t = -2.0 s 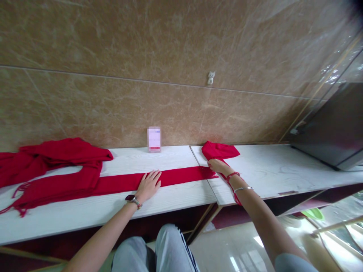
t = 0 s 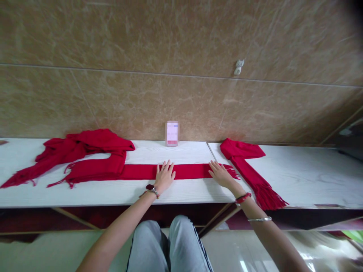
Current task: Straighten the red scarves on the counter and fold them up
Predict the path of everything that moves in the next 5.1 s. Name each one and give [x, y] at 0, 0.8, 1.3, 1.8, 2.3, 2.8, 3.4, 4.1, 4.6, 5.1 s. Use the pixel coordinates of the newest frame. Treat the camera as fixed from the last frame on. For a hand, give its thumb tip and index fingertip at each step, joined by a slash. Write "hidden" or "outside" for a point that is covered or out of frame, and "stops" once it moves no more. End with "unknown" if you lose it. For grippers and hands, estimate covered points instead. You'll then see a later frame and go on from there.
long red fringed scarf: [146, 172] [156, 172] [153, 173] [154, 174] [149, 173] [156, 172] [157, 172] [158, 172] [154, 172] [152, 172]
left hand: [174, 172]/[174, 163] [154, 172]/[154, 164] [139, 169]/[140, 161] [120, 172]/[119, 162] [121, 178]/[117, 163] [155, 172]/[157, 164] [157, 175]/[161, 167] [153, 180]/[158, 179] [172, 181]/[177, 176] [177, 178]/[184, 174]
right hand: [209, 172]/[207, 164] [195, 173]/[192, 166] [191, 169]/[190, 162] [130, 178]/[132, 168] [173, 174]/[173, 165] [174, 172]/[174, 164] [203, 172]/[201, 164] [200, 178]/[193, 175] [198, 181]/[188, 178] [194, 173]/[189, 166]

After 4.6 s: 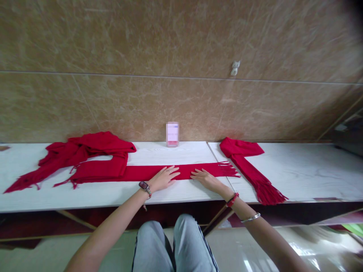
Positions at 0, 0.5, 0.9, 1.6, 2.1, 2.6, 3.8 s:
long red fringed scarf: [156, 172] [154, 172] [152, 172] [154, 175] [148, 176] [140, 176] [154, 175]
left hand: [174, 181]/[179, 176] [179, 177]/[185, 173] [180, 175]/[183, 168] [148, 180]/[148, 171] [126, 173]/[126, 163] [81, 174]/[73, 172] [113, 165]/[112, 158]
right hand: [199, 180]/[190, 178] [195, 172]/[190, 166] [209, 173]/[206, 167] [174, 177]/[173, 168] [166, 175]/[165, 167] [139, 182]/[134, 181] [161, 167]/[163, 156]

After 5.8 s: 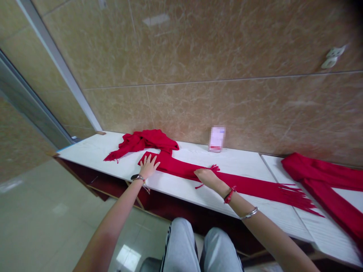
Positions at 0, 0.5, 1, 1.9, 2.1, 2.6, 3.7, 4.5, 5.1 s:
long red fringed scarf: [193, 172] [193, 173] [194, 173] [200, 172] [201, 172] [197, 169] [198, 169] [199, 169] [201, 170]
left hand: [158, 162]/[156, 156] [155, 162]/[152, 155] [157, 163]/[157, 157] [179, 162]/[181, 163] [192, 168]/[195, 163] [198, 175]/[214, 174] [205, 172]/[224, 174] [248, 183]/[255, 177] [250, 185]/[257, 181]
right hand: [200, 175]/[195, 175] [200, 174]/[195, 173] [235, 178]/[225, 173] [272, 194]/[259, 187] [273, 188]/[263, 183] [278, 191]/[265, 182] [293, 185]/[279, 177] [302, 195]/[286, 186] [291, 193]/[282, 191]

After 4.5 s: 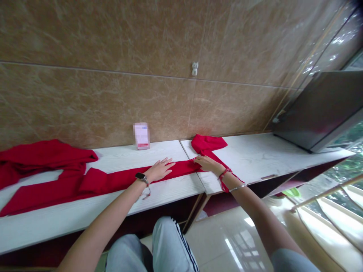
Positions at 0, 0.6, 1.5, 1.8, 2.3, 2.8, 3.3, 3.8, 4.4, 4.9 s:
right hand: [201, 166]/[194, 163] [196, 167]/[192, 168] [203, 160]/[201, 161] [193, 162]/[188, 161] [191, 160]/[187, 161] [194, 163]/[191, 165] [201, 164]/[198, 166] [206, 167]/[206, 171] [206, 166]/[205, 169] [203, 159]/[201, 161]

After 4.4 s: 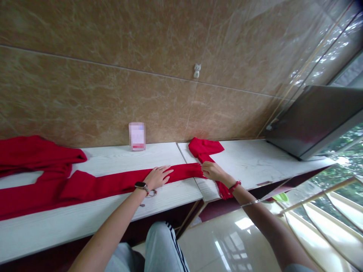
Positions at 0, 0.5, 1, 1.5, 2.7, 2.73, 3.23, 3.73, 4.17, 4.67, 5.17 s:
left hand: [169, 177]/[174, 171] [169, 177]/[174, 171] [168, 183]/[169, 178] [157, 184]/[159, 185] [157, 188]/[161, 177] [157, 187]/[160, 177] [132, 183]/[135, 174] [133, 183]/[136, 174] [133, 183]/[135, 175] [112, 189]/[118, 181] [95, 198]/[105, 193]
right hand: [204, 170]/[203, 174] [200, 163]/[198, 165] [186, 179]/[181, 178] [188, 177]/[186, 179] [170, 186]/[168, 175] [171, 185]/[169, 175] [144, 181]/[144, 171] [182, 173]/[178, 169] [187, 167]/[185, 162] [137, 190]/[133, 182] [141, 185]/[138, 185]

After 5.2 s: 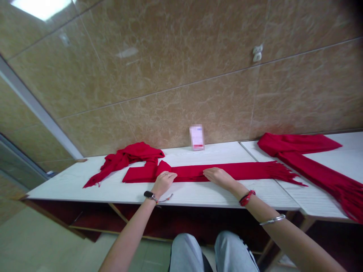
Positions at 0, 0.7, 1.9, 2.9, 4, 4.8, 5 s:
long red fringed scarf: [190, 174] [189, 174] [189, 175] [189, 174] [184, 175] [185, 177] [180, 178]
left hand: [173, 178]/[178, 176] [173, 182]/[179, 175] [173, 183]/[178, 176] [172, 183]/[178, 176] [146, 179]/[144, 171] [122, 183]/[116, 175] [118, 183]/[113, 173]
right hand: [205, 175]/[202, 175] [208, 182]/[200, 177] [228, 176]/[222, 173] [210, 175]/[206, 168] [185, 182]/[181, 173] unknown

